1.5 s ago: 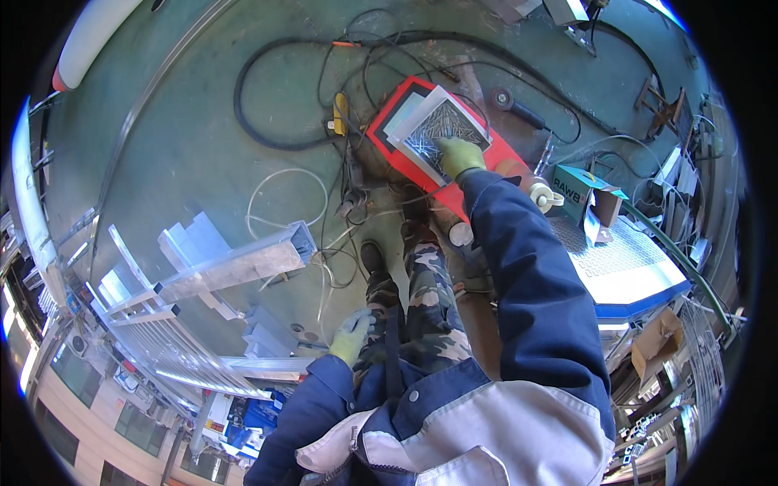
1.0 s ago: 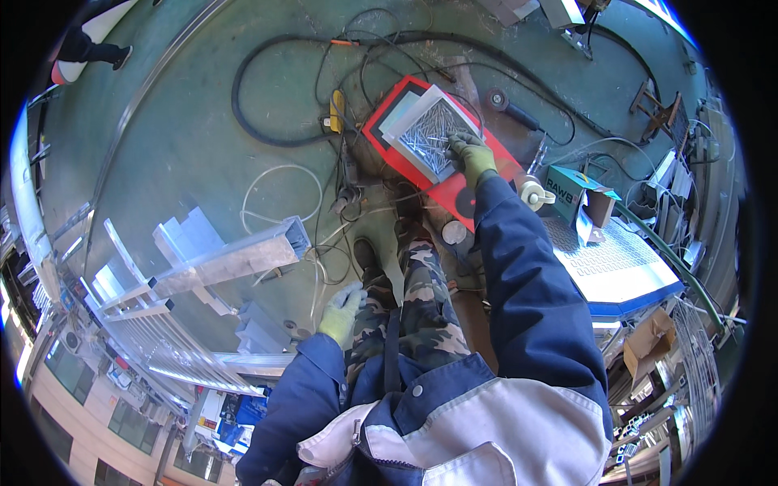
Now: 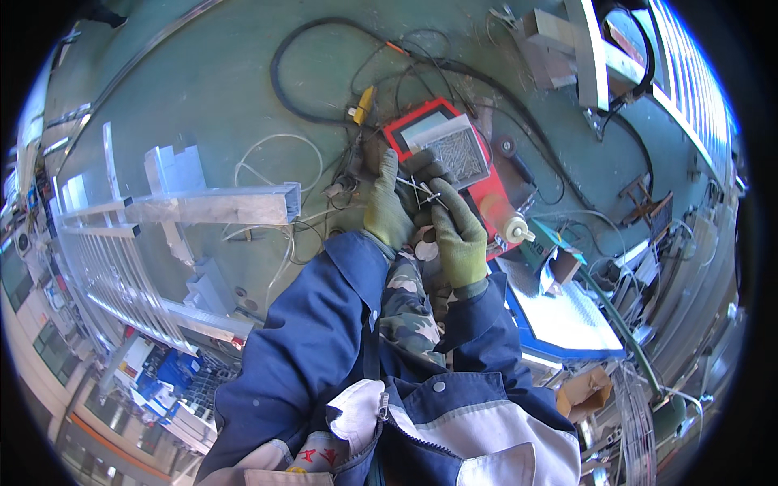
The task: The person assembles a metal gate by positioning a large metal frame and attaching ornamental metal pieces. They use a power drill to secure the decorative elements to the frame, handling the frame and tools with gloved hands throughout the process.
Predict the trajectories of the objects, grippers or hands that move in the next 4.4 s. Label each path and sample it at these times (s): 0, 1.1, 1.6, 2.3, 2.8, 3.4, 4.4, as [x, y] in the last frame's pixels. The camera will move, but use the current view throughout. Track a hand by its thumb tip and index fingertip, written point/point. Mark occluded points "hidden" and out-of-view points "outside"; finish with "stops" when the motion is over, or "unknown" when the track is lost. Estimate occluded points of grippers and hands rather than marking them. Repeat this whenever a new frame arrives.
handful of silver blind rivets: [418, 191] [246, 346] [262, 356] [255, 359] [247, 396] [245, 409] [252, 426]
left hand: [382, 152]/[426, 154] [223, 329]/[227, 319] [248, 348]/[248, 331] [246, 360]/[242, 345] [242, 391]/[237, 376] [246, 410]/[242, 400] [251, 423]/[251, 420]
right hand: [437, 209]/[435, 185] [246, 359]/[233, 336] [435, 244]/[435, 223] [293, 287]/[288, 267] [245, 407]/[229, 395] [242, 413]/[236, 412] [249, 431]/[246, 426]

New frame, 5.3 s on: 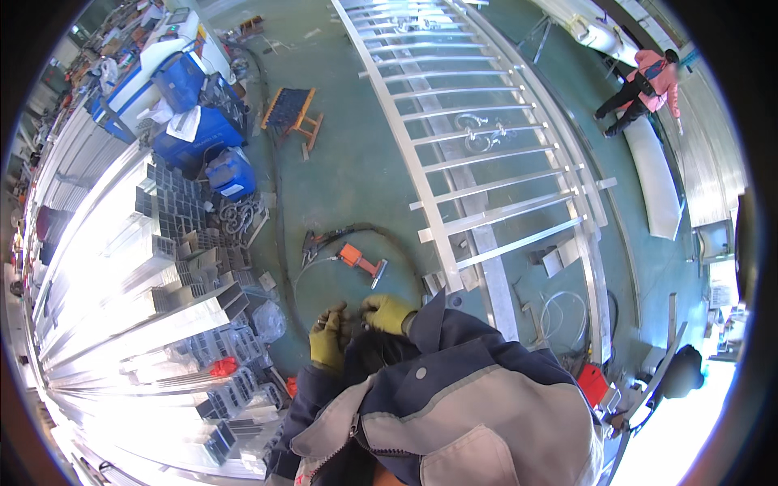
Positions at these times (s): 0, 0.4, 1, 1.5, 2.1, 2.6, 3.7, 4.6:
handful of silver blind rivets: hidden hidden hidden [376, 119] [421, 110] [451, 109] [428, 112] [428, 114]
left hand: [334, 311]/[340, 305] [309, 233]/[322, 231] [316, 174]/[324, 175] [380, 116]/[386, 122] [426, 106]/[431, 113] [455, 104]/[460, 114] [434, 109]/[439, 116] [434, 112]/[439, 118]
right hand: [365, 319]/[359, 315] [397, 233]/[395, 232] [465, 154]/[464, 159] [471, 157]/[473, 155] [471, 151]/[482, 149] [449, 109]/[458, 111] [505, 148]/[506, 154] [500, 141]/[509, 147]

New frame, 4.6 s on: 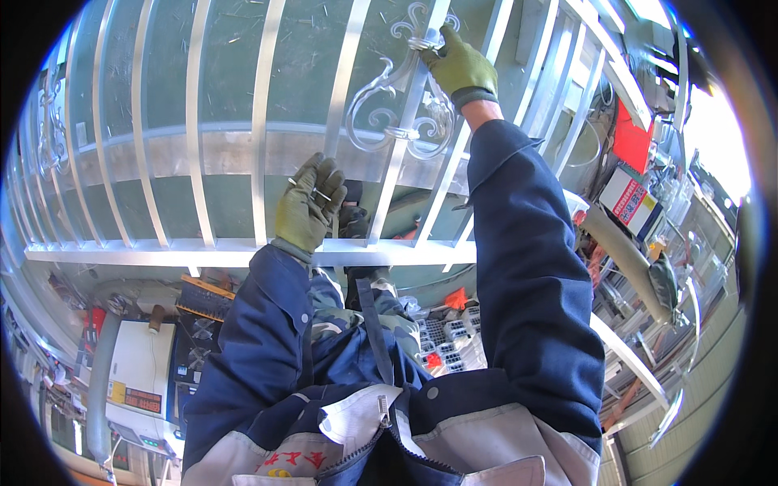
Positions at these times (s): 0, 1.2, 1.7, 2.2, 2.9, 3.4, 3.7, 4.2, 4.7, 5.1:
orange and silver pneumatic rivet gun: [385, 220] [385, 220] [385, 220] [385, 220] [378, 226] [377, 238] [386, 274] [478, 315] [495, 255] [467, 208]
handful of silver blind rivets: [312, 192] [408, 279] [399, 286] [405, 261] hidden hidden hidden hidden hidden hidden
left hand: [307, 170]/[319, 157] [428, 250]/[424, 266] [424, 252]/[419, 273] [433, 232]/[424, 254] [334, 303]/[320, 308] [331, 317]/[326, 312] [349, 298]/[330, 312] [377, 284]/[366, 301] [359, 220]/[360, 244] [394, 148]/[384, 160]
right hand: [426, 49]/[442, 31] [421, 301]/[418, 286] [382, 317]/[374, 316] [390, 317]/[385, 309] [386, 243]/[394, 246] [395, 238]/[404, 236] [399, 272]/[412, 265] [488, 318]/[497, 308] [479, 265]/[499, 235] [438, 201]/[439, 181]

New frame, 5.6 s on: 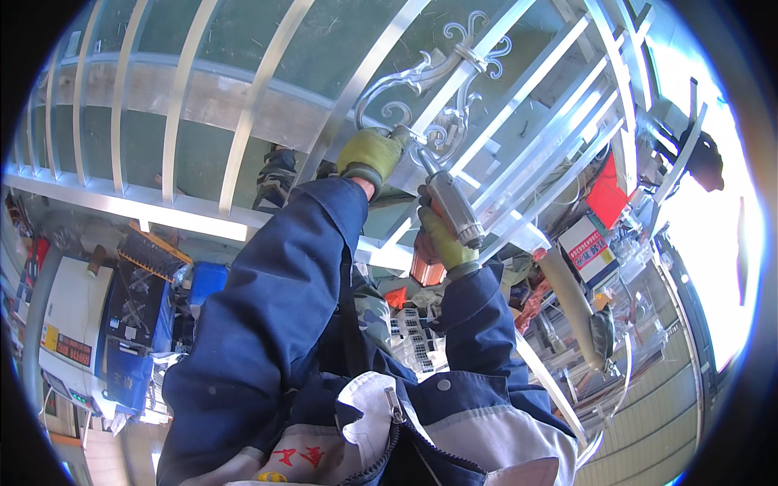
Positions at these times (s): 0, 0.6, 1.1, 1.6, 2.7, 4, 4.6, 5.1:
orange and silver pneumatic rivet gun: [442, 222] [445, 219] [444, 207] [429, 204] [416, 197] [504, 154] stops
left hand: [405, 128]/[389, 143] [406, 131]/[385, 142] [407, 127]/[387, 141] [403, 130]/[384, 137] [395, 129]/[377, 144] [468, 49]/[438, 55] stops
right hand: [422, 213]/[423, 197] [424, 209]/[430, 193] [422, 188]/[426, 183] [405, 189]/[409, 179] [397, 185]/[403, 175] [486, 119]/[490, 107] [485, 119]/[495, 103] [491, 123]/[499, 108]

